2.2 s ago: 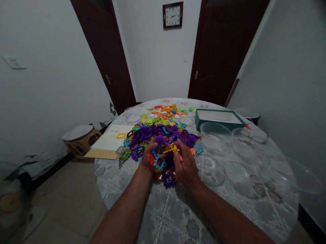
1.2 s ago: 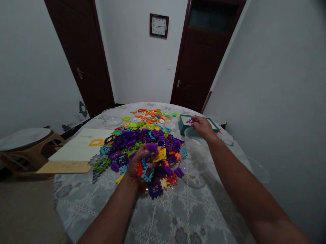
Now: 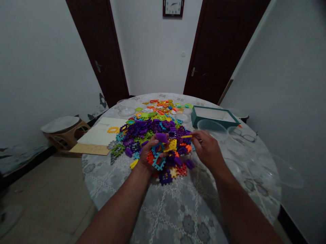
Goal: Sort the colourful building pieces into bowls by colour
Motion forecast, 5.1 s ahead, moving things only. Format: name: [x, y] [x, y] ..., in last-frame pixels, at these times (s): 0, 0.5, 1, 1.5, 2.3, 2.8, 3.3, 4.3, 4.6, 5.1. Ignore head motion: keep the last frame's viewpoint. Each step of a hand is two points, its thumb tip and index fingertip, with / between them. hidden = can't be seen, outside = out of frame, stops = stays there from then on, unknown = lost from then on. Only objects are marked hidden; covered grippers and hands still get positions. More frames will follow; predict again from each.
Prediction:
flat yellow piece: [186, 136] [212, 135] stops
yellow toothed square: [168, 149] [169, 149] [167, 149] [204, 127] [207, 129] stops
purple ridged block: [161, 138] [164, 137] [165, 137] [169, 140] [183, 140] [210, 111] hidden hidden hidden hidden
teal toothed frame: [159, 163] [161, 162] [161, 162] [162, 164] [164, 167] [161, 167] [161, 168] [161, 163] [158, 159] [174, 149]
blue toothed ring: [155, 152] [158, 151] [162, 150] [162, 152] [171, 153] [164, 154] [164, 155] [158, 150] [156, 147] [166, 147]
red-orange gear: [150, 158] [153, 157] [153, 157] [155, 158] [158, 161] [156, 160] [156, 162] [154, 157] [153, 156] [154, 154]
left hand: [159, 142]/[161, 135] [162, 142]/[162, 133] [163, 142]/[165, 136] [166, 144]/[165, 139] [173, 146]/[172, 143] [169, 146]/[170, 135] [170, 147]/[171, 135] [163, 142]/[166, 137] [158, 138]/[160, 134] [159, 138]/[159, 134]
right hand: [194, 138]/[190, 136] [198, 136]/[193, 132] [174, 151]/[169, 153] [208, 131]/[206, 126] [181, 144]/[178, 136] [211, 116]/[212, 109] [173, 146]/[168, 142] [185, 144]/[184, 140] [158, 169]/[158, 164] [173, 155]/[176, 153]

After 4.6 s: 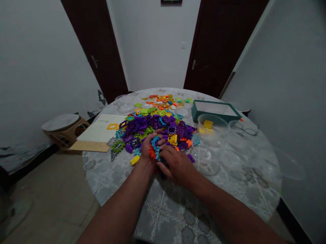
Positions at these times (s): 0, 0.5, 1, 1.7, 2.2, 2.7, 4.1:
teal toothed frame: [158, 155] [173, 145] [243, 135] [267, 154] [268, 169] stops
blue toothed ring: [155, 143] [162, 143] [163, 144] [169, 146] [168, 150] [170, 152] [275, 171]
red-orange gear: [152, 152] [157, 150] [158, 152] [162, 155] [161, 159] [164, 161] [168, 158]
left hand: [158, 134]/[160, 130] [158, 134]/[159, 130] [161, 136]/[163, 131] [166, 138]/[169, 134] [168, 140]/[172, 136] [173, 141]/[173, 146] [174, 139]/[170, 140]
right hand: [158, 165]/[158, 160] [173, 151]/[176, 149] [240, 140]/[239, 139] [274, 151]/[272, 149] [205, 152]/[199, 144] [175, 151]/[169, 148] [180, 165]/[179, 159]

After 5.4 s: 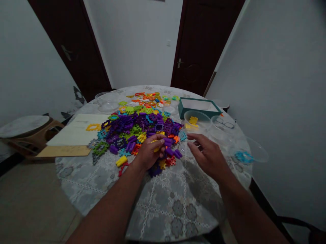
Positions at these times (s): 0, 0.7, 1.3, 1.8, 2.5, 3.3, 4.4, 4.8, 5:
purple ridged block: [169, 142] [197, 104] [188, 109] stops
yellow ridged block: [155, 142] [155, 144] [164, 139] [183, 133] [198, 126] stops
bunch of teal and yellow pieces: hidden hidden hidden hidden hidden [146, 155] [146, 151] [150, 144] [148, 143]
left hand: [166, 142]/[165, 139] [152, 135]/[161, 134] [165, 141]/[163, 130] [168, 141]/[166, 138] [155, 136]/[155, 135] [147, 178]/[133, 152] [151, 160]/[141, 142] [158, 154]/[150, 136] [155, 146]/[151, 137]
right hand: [190, 143]/[187, 137] [199, 108]/[194, 102] [164, 145]/[157, 140] [186, 132]/[181, 128] [171, 144]/[164, 137] [158, 159]/[162, 146] [153, 154]/[155, 145] [160, 147]/[158, 140] [156, 149]/[155, 140]

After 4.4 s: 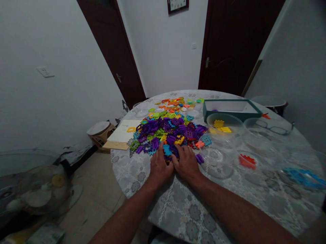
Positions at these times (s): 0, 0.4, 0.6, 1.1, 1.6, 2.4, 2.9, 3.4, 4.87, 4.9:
bunch of teal and yellow pieces: [168, 150] [171, 145] [169, 144] [164, 137] [163, 140] [164, 140] [164, 140] [164, 140] stops
left hand: [171, 159]/[163, 142] [177, 155]/[170, 137] [173, 146]/[171, 139] [169, 132]/[170, 133] [167, 134]/[171, 137] [170, 139]/[170, 140] [171, 140]/[172, 141] [172, 140]/[172, 141] [170, 140]/[171, 135] [170, 140]/[171, 134]
right hand: [173, 154]/[176, 146] [179, 148]/[178, 142] [175, 149]/[175, 142] [167, 140]/[167, 132] [169, 140]/[166, 135] [169, 143]/[165, 139] [170, 144]/[165, 140] [171, 145]/[166, 140] [179, 132]/[177, 129] [179, 132]/[178, 129]

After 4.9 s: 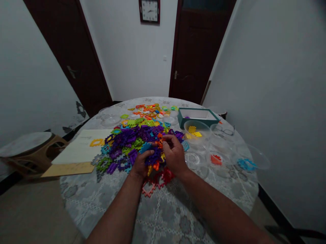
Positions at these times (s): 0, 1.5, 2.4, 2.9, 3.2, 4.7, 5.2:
small orange piece: [160, 140] [225, 132] [216, 155] stops
purple square frame: hidden [157, 154] [156, 155] [164, 153] [165, 151] [192, 117] [192, 117]
bunch of teal and yellow pieces: [150, 154] [150, 157] [152, 160] [154, 158] [155, 159] [151, 158] [151, 158]
left hand: [154, 151]/[154, 145] [155, 150]/[156, 146] [155, 146]/[158, 147] [159, 149]/[160, 151] [163, 151]/[163, 150] [159, 148]/[158, 147] [157, 147]/[158, 146]
right hand: [164, 142]/[162, 139] [225, 139]/[221, 132] [162, 160]/[158, 153] [168, 156]/[166, 154] [169, 158]/[168, 157] [166, 144]/[162, 139] unknown

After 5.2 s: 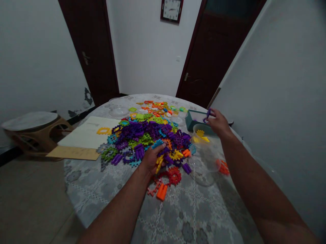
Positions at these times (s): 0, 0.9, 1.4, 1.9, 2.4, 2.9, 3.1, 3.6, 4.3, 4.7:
flat purple piece: hidden hidden hidden hidden [171, 142] [205, 110] hidden hidden hidden hidden
purple ridged block: [168, 160] [169, 160] [169, 160] [170, 161] [168, 165] [166, 162] [166, 160] [166, 161] [214, 156] [217, 118]
left hand: [167, 145]/[167, 144] [168, 145]/[167, 144] [168, 145]/[167, 144] [168, 145]/[169, 144] [166, 144]/[170, 150] [162, 144]/[167, 144] [161, 143]/[165, 143] [164, 144]/[167, 143] [158, 136]/[171, 144] [161, 139]/[173, 146]

